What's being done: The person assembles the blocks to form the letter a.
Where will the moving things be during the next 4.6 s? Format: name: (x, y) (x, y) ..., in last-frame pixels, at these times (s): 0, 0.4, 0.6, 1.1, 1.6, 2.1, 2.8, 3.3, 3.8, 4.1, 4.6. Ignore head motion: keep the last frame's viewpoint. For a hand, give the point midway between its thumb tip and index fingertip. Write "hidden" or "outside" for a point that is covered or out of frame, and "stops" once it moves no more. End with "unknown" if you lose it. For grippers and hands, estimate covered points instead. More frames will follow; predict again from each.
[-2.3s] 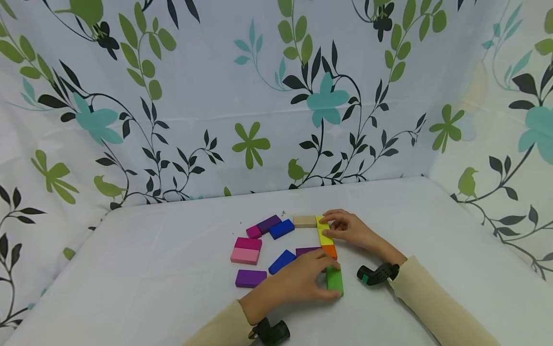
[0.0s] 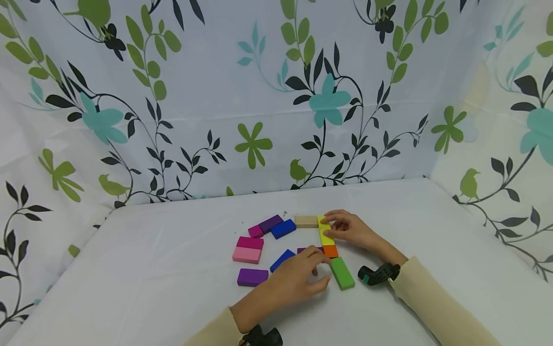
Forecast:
bright purple rectangular block: (253, 277) (253, 277) (253, 277) hidden hidden hidden (254, 278) (256, 283) (259, 290) (258, 291) (265, 291)
left hand: (326, 272) (310, 265) (303, 262) (284, 262) (280, 262) (276, 263) (255, 278) (259, 284) (260, 294) (256, 293) (264, 293)

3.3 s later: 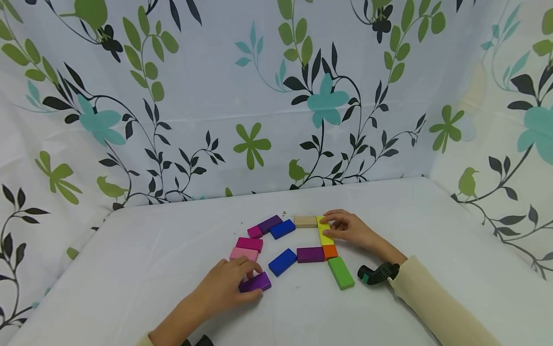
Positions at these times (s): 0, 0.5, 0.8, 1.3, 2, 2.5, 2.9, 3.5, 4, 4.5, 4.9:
light pink rectangular block: (245, 254) (245, 254) (245, 254) (245, 254) (245, 254) (245, 254) (245, 254) (237, 257) (237, 260) stops
left hand: (258, 284) (260, 295) (256, 294) (263, 293) (266, 291) (262, 278) (250, 269) (243, 264) stops

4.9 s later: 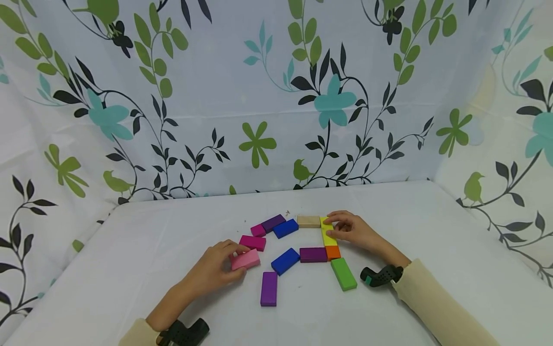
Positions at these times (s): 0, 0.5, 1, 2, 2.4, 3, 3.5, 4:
light pink rectangular block: (245, 259) (250, 261) (256, 265) (272, 281) (282, 294) (291, 313) stops
left hand: (243, 261) (248, 262) (254, 265) (269, 283) (280, 295) (290, 313) (289, 318) (290, 317)

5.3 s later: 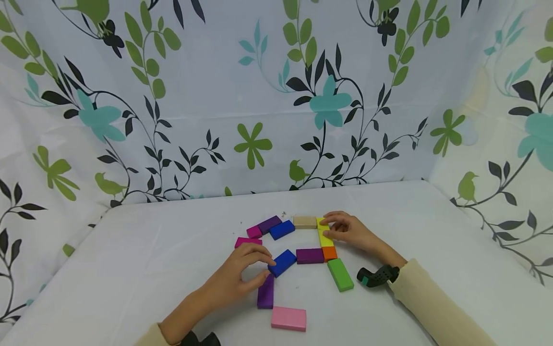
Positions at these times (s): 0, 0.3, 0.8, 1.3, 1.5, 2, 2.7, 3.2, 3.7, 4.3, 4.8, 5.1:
magenta rectangular block: (248, 241) (248, 241) (249, 244) (248, 246) (249, 246) (250, 249) (252, 247) (262, 250) (275, 257) (289, 268) (303, 282) (309, 290)
left hand: (266, 270) (255, 257) (249, 247) (245, 246) (245, 248) (247, 250) (249, 248) (259, 249) (273, 258) (286, 269) (298, 283) (305, 291)

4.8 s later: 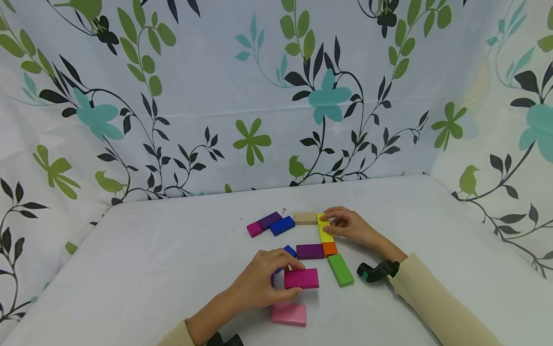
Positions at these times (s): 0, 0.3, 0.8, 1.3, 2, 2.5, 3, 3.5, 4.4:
magenta rectangular block: (302, 279) (308, 286) (319, 299) (325, 309) stops
left hand: (298, 279) (304, 287) (315, 300) (323, 311) (323, 315) (322, 314) (322, 314) (317, 299) (291, 266)

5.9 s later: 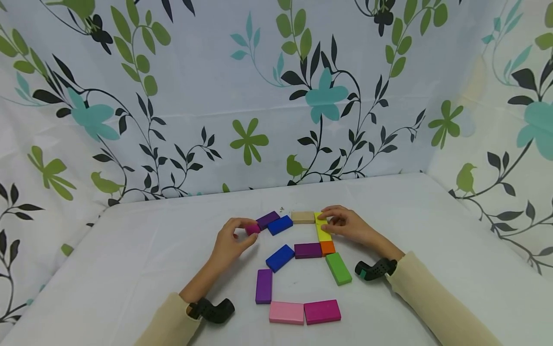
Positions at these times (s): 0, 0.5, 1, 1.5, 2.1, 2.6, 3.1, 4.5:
small magenta square block: (252, 229) (252, 229) (253, 228) (252, 229) (254, 227) (261, 227) (271, 232) (303, 253)
left hand: (252, 230) (249, 229) (248, 230) (247, 230) (250, 229) (256, 229) (266, 233) (299, 255)

